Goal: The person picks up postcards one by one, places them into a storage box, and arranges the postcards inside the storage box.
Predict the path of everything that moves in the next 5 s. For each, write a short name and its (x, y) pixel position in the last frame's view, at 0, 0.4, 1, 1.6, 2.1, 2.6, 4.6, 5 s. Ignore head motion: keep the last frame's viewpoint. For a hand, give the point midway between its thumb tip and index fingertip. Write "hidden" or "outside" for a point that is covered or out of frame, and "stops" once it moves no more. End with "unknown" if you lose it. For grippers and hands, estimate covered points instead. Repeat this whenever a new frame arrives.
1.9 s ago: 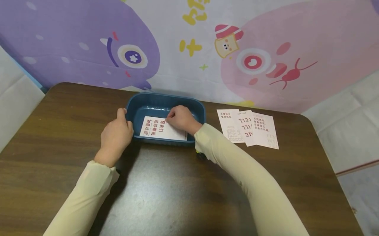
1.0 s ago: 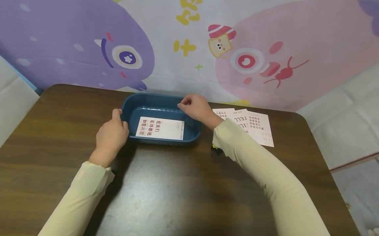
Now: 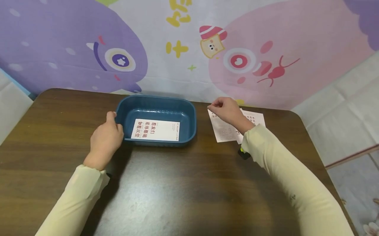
right hand: (207, 109) (222, 110) (238, 117) (253, 123) (257, 126) (257, 130) (267, 123) (265, 116)

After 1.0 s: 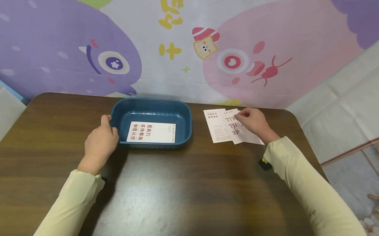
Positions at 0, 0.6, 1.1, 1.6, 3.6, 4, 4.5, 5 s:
postcard with four lines of red Chinese text: (249, 129) (249, 129) (249, 129) (250, 127) (254, 122) (253, 122) (247, 122) (241, 122)
right hand: (233, 117) (249, 123) (253, 126) (253, 129) (262, 123) (260, 116) (248, 112) (238, 110)

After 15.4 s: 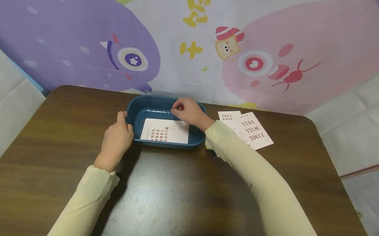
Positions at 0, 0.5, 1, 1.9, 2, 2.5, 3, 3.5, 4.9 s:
TIME WILL TELL postcard: (255, 130) (255, 130) (255, 130) (255, 130) (255, 130) (255, 130) (260, 132) (260, 131) (247, 123)
right hand: (172, 111) (190, 102) (204, 105) (234, 111) (238, 113) (252, 122) (253, 128) (253, 128) (242, 110)

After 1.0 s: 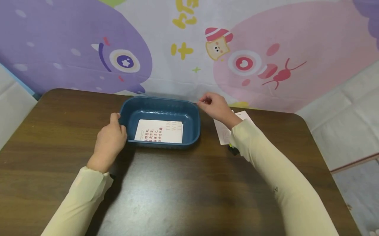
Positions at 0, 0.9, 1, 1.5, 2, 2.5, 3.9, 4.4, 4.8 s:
TIME WILL TELL postcard: (246, 120) (246, 120) (246, 120) (246, 120) (250, 129) (249, 129) (235, 120) (223, 119) (214, 119)
right hand: (197, 105) (227, 111) (231, 112) (245, 121) (246, 127) (246, 127) (234, 109) (220, 108) (210, 106)

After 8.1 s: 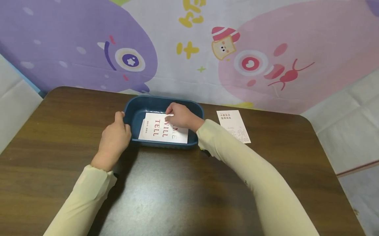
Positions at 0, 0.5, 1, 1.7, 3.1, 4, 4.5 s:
postcard with small red heading and line drawing: (233, 127) (233, 127) (233, 127) (233, 127) (239, 127) (248, 123) (252, 121)
right hand: (166, 116) (165, 122) (167, 120) (197, 109) (238, 128) unknown

